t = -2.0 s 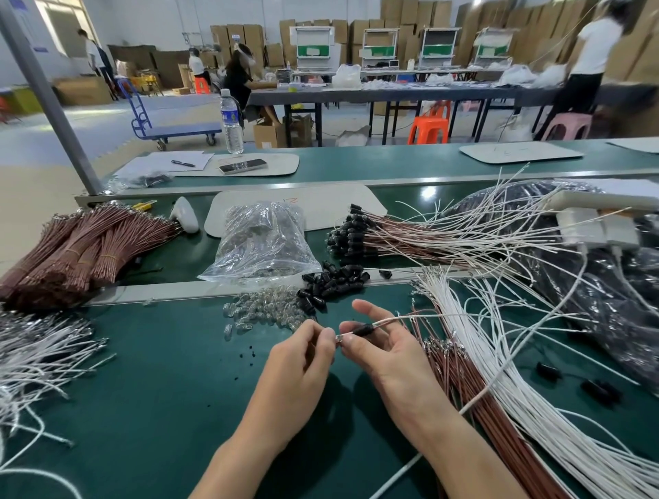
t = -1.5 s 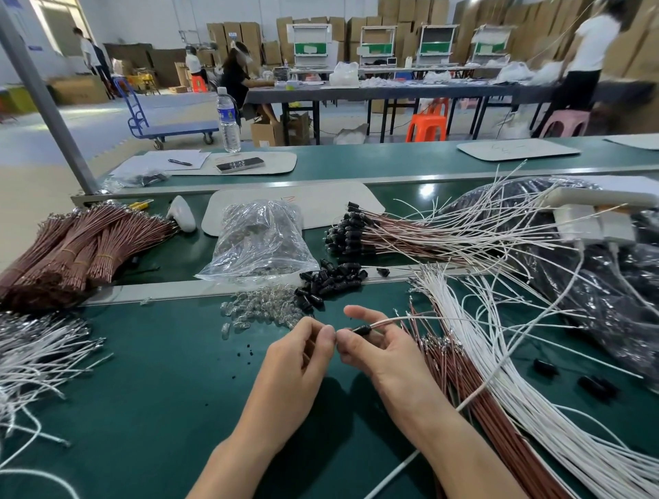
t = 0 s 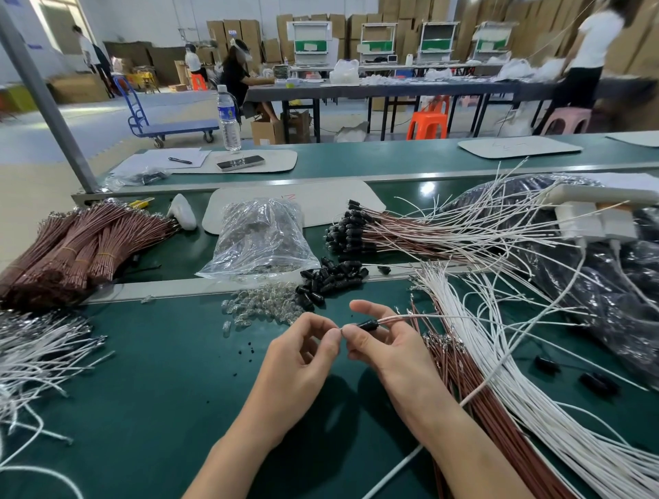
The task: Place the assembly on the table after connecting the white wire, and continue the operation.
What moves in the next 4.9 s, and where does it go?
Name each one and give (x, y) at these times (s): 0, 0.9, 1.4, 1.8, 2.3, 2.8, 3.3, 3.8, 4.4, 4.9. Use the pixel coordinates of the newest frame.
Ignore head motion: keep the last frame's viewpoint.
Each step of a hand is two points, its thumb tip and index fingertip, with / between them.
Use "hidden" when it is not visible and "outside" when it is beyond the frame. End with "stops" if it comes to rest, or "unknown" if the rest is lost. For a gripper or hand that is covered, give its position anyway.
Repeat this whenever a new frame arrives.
small clear plastic insert: hidden hidden (332, 325) (338, 326) (339, 328) stops
left hand: (336, 330)/(339, 336) (221, 328)/(214, 332) (329, 327)/(337, 321) (330, 328)/(332, 324) (334, 331)/(335, 329) (333, 332)/(334, 330) (345, 343)/(346, 329) (340, 341)/(339, 333) (341, 339)/(339, 334) (344, 344)/(339, 328)
right hand: (341, 328)/(345, 304) (351, 327)/(353, 302) (356, 323)/(357, 299) (353, 326)/(355, 301) (352, 327)/(352, 304) (346, 331)/(348, 318) (351, 331)/(351, 313) (353, 325)/(343, 310) (349, 330)/(346, 309) (349, 334)/(346, 314)

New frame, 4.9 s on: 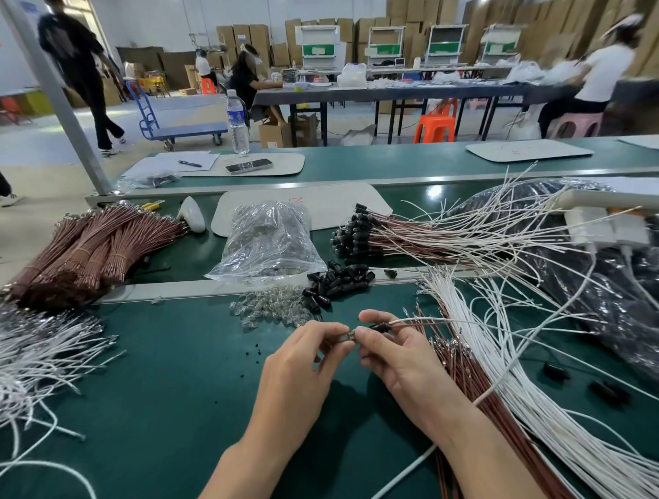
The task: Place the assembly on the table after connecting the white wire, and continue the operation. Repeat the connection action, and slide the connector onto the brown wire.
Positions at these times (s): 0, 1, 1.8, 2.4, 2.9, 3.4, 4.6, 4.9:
black connector with white and brown wires: (380, 327) (376, 323) (360, 323) (354, 327) (349, 332) (338, 329) (323, 334) (322, 334)
small clear plastic insert: (349, 335) (347, 331) (337, 329) (340, 331) (337, 335) hidden hidden hidden
left hand: (353, 347)/(348, 331) (346, 341)/(343, 337) (343, 335)/(340, 331) (345, 340)/(343, 333) (343, 343)/(345, 334) (343, 335)/(335, 329) (332, 336)/(314, 352) (327, 336)/(315, 352)
right hand: (357, 337)/(354, 318) (360, 327)/(354, 312) (364, 319)/(350, 307) (360, 330)/(348, 317) (353, 335)/(341, 321) (353, 329)/(348, 321) (347, 335)/(344, 330) (348, 331)/(346, 329)

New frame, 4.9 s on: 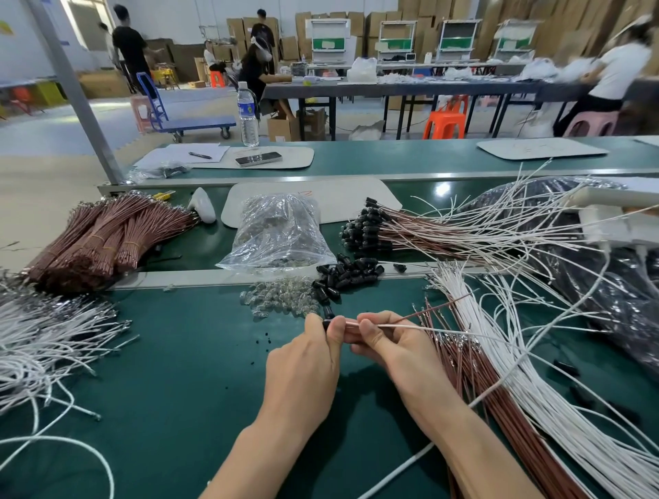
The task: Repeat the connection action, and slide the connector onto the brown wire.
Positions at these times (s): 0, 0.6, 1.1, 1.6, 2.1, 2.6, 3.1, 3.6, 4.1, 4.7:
black connector with white and brown wires: (332, 324) (331, 325) (339, 323) (329, 310) (339, 287) (423, 189) (415, 213) hidden hidden hidden
black connector housing: hidden hidden hidden hidden hidden hidden hidden hidden (354, 297) (364, 316)
single brown wire: hidden hidden hidden hidden hidden hidden hidden (432, 362) (233, 303) (272, 300)
left hand: (337, 325)/(324, 341) (346, 322)/(331, 339) (335, 326)/(324, 350) (311, 300)/(320, 316) (269, 287)/(280, 286) (384, 179)/(384, 186) (442, 354)/(398, 368) (428, 354)/(426, 371) (238, 298)/(245, 300) (292, 301)/(294, 300)
right hand: (357, 322)/(355, 320) (352, 319)/(337, 318) (342, 327)/(331, 324) (364, 315)/(351, 304) (420, 283)/(402, 275) (476, 183)/(474, 198) (470, 250)/(455, 247) (457, 281)/(444, 268) (350, 298)/(344, 292) (359, 322)/(354, 309)

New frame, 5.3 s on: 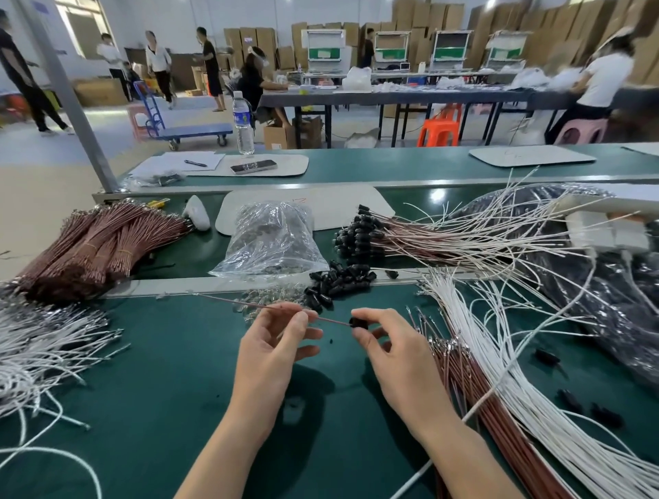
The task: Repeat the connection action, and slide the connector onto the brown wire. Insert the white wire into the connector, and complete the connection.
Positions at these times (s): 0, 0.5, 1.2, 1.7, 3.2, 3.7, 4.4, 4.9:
black connector housing: (358, 323) (352, 327) (353, 329) (351, 331) (540, 274) (539, 276) (400, 300) (364, 324)
single brown wire: (274, 309) (276, 314) (318, 325) (332, 330) (530, 264) (529, 266) (383, 292) (344, 321)
single white wire: hidden hidden hidden hidden (480, 331) (493, 326) (326, 278) (284, 323)
left hand: (299, 315)/(302, 311) (327, 326)/(327, 325) (294, 308)/(298, 309) (306, 313)/(312, 325) (481, 309)/(477, 324) (506, 276)/(485, 296) (282, 269)/(286, 260) (308, 320)/(322, 316)
right hand: (353, 332)/(349, 316) (346, 339)/(343, 320) (349, 339)/(344, 321) (347, 338)/(342, 322) (532, 276)/(547, 268) (533, 277)/(544, 267) (391, 309)/(398, 289) (359, 333)/(355, 315)

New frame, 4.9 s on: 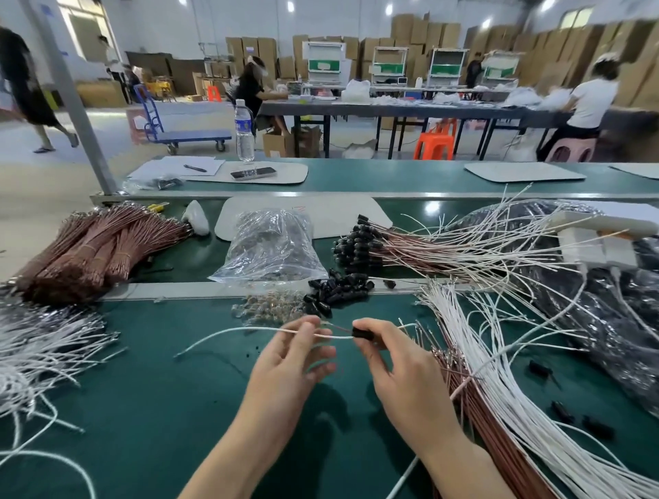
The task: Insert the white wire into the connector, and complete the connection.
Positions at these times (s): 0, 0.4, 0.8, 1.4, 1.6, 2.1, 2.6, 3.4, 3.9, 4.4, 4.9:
black connector housing: (362, 333) (377, 327) (371, 328) (392, 332) (396, 332) (408, 326) (399, 333) (399, 342) (414, 332) (390, 361) (396, 352)
single brown wire: (343, 329) (358, 321) (354, 322) (386, 320) (391, 319) (410, 308) (403, 312) (395, 333) (414, 318) (374, 370) (389, 347)
single white wire: (283, 330) (215, 326) (211, 325) (241, 318) (245, 318) (250, 318) (265, 329) (266, 334) (254, 332) (256, 332) (265, 333)
left hand: (307, 328)/(321, 324) (235, 317)/(251, 319) (220, 314)/(231, 313) (249, 315)/(264, 317) (257, 315)/(271, 321) (264, 317)/(280, 322) (332, 345)/(336, 343) (328, 334)/(335, 342) (308, 329)/(315, 335) (314, 332)/(319, 336) (316, 335)/(321, 335)
right hand: (357, 342)/(354, 325) (370, 337)/(372, 320) (364, 338)/(365, 323) (372, 323)/(364, 309) (372, 322)/(363, 316) (383, 319)/(372, 315) (369, 325)/(362, 319) (370, 332)/(369, 334) (392, 321)/(392, 334) (357, 344)/(356, 329) (356, 346)/(360, 346)

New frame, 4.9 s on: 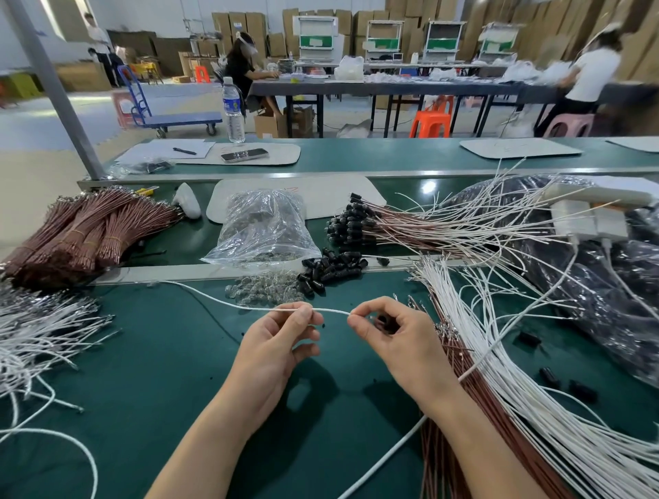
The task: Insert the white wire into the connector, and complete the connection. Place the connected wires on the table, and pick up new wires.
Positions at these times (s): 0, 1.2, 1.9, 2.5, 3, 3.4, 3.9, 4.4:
black connector housing: (388, 324) (388, 326) (385, 326) (373, 322) (356, 326) (358, 325) (355, 327) (353, 328)
single brown wire: (381, 319) (376, 314) (375, 315) (357, 313) (338, 327) (340, 327) (337, 329) (335, 331)
single white wire: (257, 309) (216, 320) (222, 319) (199, 334) (204, 327) (205, 350) (206, 362) (205, 364)
left hand: (308, 309)/(313, 310) (316, 321)/(318, 304) (315, 320)/(318, 297) (306, 312)/(302, 293) (301, 305)/(306, 304) (299, 307)/(310, 312) (305, 310)/(315, 315) (312, 313)/(319, 313)
right hand: (348, 320)/(352, 319) (348, 329)/(354, 331) (352, 327)/(356, 331) (355, 320)/(344, 307) (349, 337)/(353, 325) (350, 336)/(356, 325) (346, 338)/(353, 327) (346, 338)/(349, 325)

